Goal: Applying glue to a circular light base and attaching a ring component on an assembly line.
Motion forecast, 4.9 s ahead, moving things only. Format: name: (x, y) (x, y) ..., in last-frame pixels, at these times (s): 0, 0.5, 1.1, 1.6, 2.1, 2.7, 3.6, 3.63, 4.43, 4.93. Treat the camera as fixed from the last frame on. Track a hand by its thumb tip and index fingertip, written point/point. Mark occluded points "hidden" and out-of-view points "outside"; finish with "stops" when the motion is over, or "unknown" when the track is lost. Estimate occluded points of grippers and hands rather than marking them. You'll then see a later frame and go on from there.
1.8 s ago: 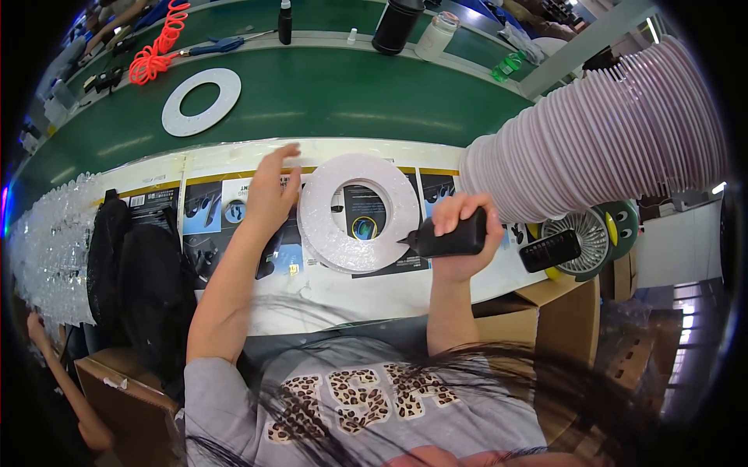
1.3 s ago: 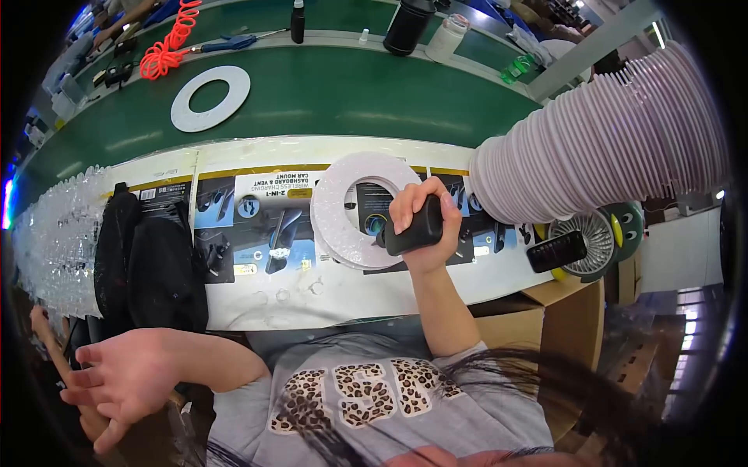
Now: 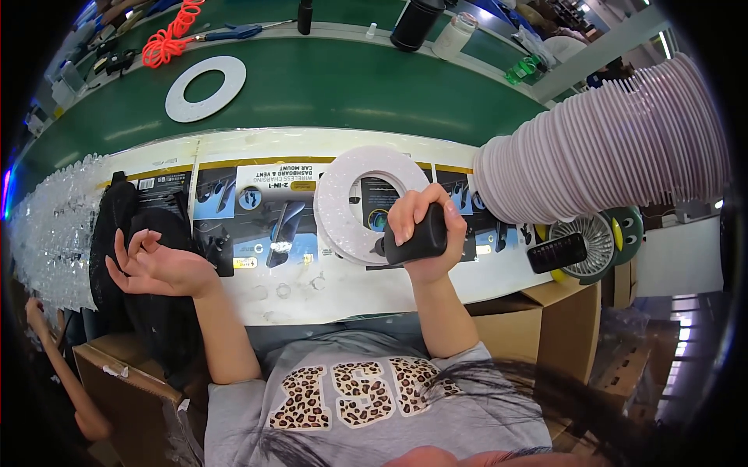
black glue bottle: (416, 237) (408, 241) (390, 229) (370, 220) (376, 214) (382, 201) (443, 166) (444, 164) (446, 159) (453, 160)
left hand: (137, 254)/(107, 258) (150, 246)/(127, 239) (154, 241)/(134, 234) (149, 246)/(125, 242) (136, 346)/(114, 314) (186, 236)/(183, 219) (176, 233)/(172, 217) (178, 231)/(176, 216) (313, 184)/(315, 171) (345, 260)/(356, 222)
right hand: (452, 203)/(423, 220) (440, 205)/(412, 225) (427, 190)/(397, 209) (400, 177)/(373, 198) (410, 170)/(383, 190) (414, 160)/(387, 178) (483, 160)/(462, 155) (485, 158)/(462, 153) (475, 162)/(458, 148) (484, 163)/(467, 153)

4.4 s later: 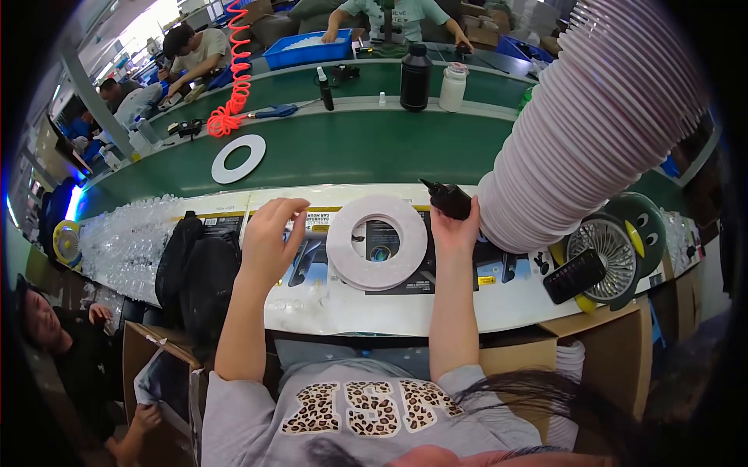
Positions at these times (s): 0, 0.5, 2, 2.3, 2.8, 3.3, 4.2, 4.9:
black glue bottle: (449, 200) (452, 198) (435, 223) (441, 225) (441, 226) (439, 223) (434, 236) (434, 237)
white flat ring: (378, 241) (379, 240) (293, 200) (281, 196) (280, 175) (287, 157) stops
left hand: (301, 214)/(302, 206) (356, 289)/(366, 257) (295, 248)/(291, 221) (294, 241)/(284, 218) (296, 213)/(285, 197) (309, 188)/(299, 168) (304, 196)/(299, 184) (296, 172)/(298, 153)
right hand: (475, 197)/(459, 188) (480, 196)/(465, 190) (424, 215)/(449, 204) (433, 217)/(457, 206) (433, 217)/(456, 207) (431, 215)/(455, 204) (429, 227)/(452, 214) (428, 227)/(451, 215)

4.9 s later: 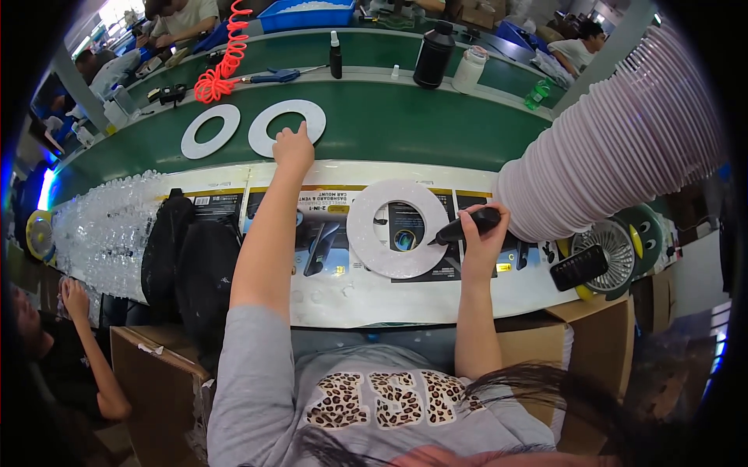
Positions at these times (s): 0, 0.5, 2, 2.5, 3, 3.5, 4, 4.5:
black glue bottle: (467, 225) (468, 223) (481, 240) (492, 239) (478, 236) (480, 240) (444, 256) (441, 256)
white flat ring: (288, 128) (289, 128) (280, 131) (271, 129) stops
left hand: (300, 143)/(302, 123) (317, 170)/(317, 156) (286, 134)/(290, 123) (315, 161)/(320, 152) stops
right hand: (462, 215)/(485, 204) (462, 215)/(485, 204) (512, 227)/(500, 226) (534, 222)/(511, 218) (512, 213)/(489, 216) (517, 219)/(494, 220) (477, 231)/(451, 240) (473, 232)/(448, 241)

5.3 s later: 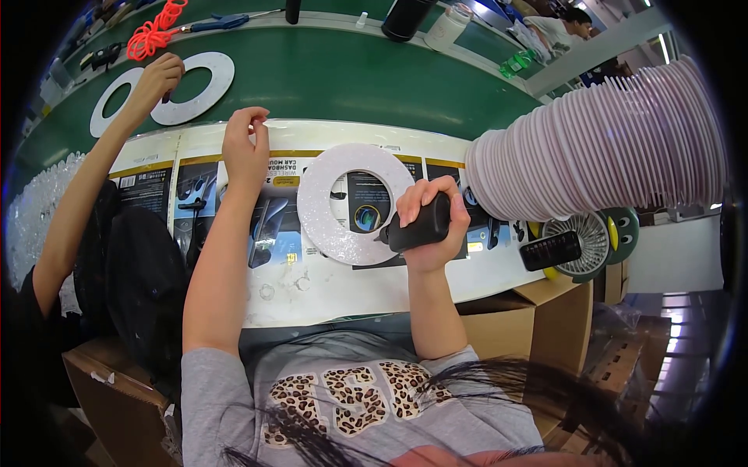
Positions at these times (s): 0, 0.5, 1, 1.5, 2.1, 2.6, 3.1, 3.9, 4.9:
black glue bottle: (418, 226) (422, 224) (436, 222) (408, 218) (386, 219) (390, 239) (382, 243) (461, 210) (477, 185)
right hand: (462, 196)/(429, 201) (463, 192)/(432, 197) (478, 190)/(437, 192) (454, 176)/(418, 202) (423, 173)/(391, 203) (431, 191)/(400, 224) (420, 198)/(390, 233) (508, 183)/(482, 195) (520, 160)/(494, 166)

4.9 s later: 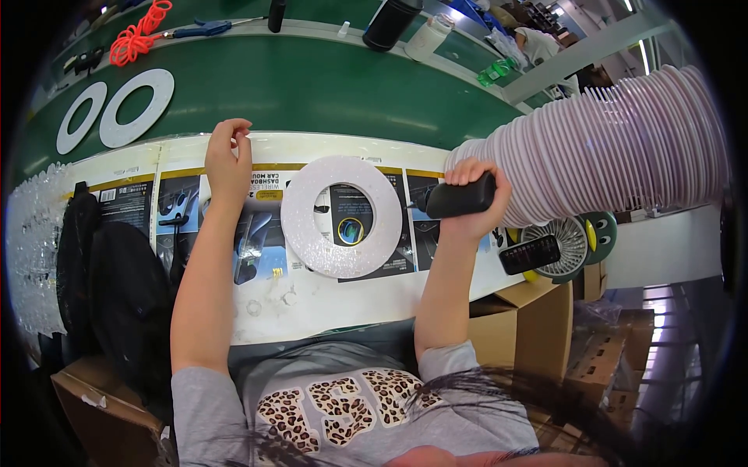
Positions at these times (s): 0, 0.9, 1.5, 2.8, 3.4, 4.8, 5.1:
black glue bottle: (458, 197) (434, 170) (434, 158) (407, 162) (418, 175) (440, 175) (423, 183)
white flat ring: (341, 216) (341, 216) (341, 216) (341, 216) (341, 216) (309, 78) (280, 81)
left hand: (241, 134)/(247, 125) (239, 134)/(245, 125) (239, 135)/(245, 125) (238, 132)/(245, 125) (237, 133)/(245, 126) (271, 128)/(298, 95) (270, 159)/(279, 131)
right hand: (500, 172)/(475, 179) (470, 141)/(445, 153) (472, 128)/(448, 139) (440, 124)/(416, 144) (453, 138)/(431, 156) (474, 144)/(453, 157) (446, 141)/(426, 162)

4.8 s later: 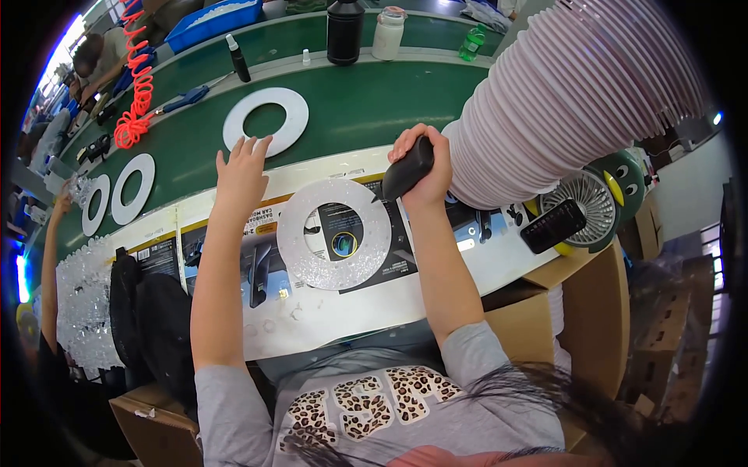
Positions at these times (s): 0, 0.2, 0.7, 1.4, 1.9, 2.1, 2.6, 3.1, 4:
black glue bottle: (407, 170) (391, 184) (396, 207) (398, 209) (399, 210) (419, 211) (422, 218) (422, 217) (411, 233)
white flat ring: (265, 123) (240, 135) stops
left hand: (258, 170)/(271, 136) (265, 196)/(265, 170) (259, 187)/(259, 173) (254, 186)/(255, 173) stops
right hand: (433, 128)/(415, 148) (402, 134)/(389, 161) (422, 165)/(402, 187) unknown

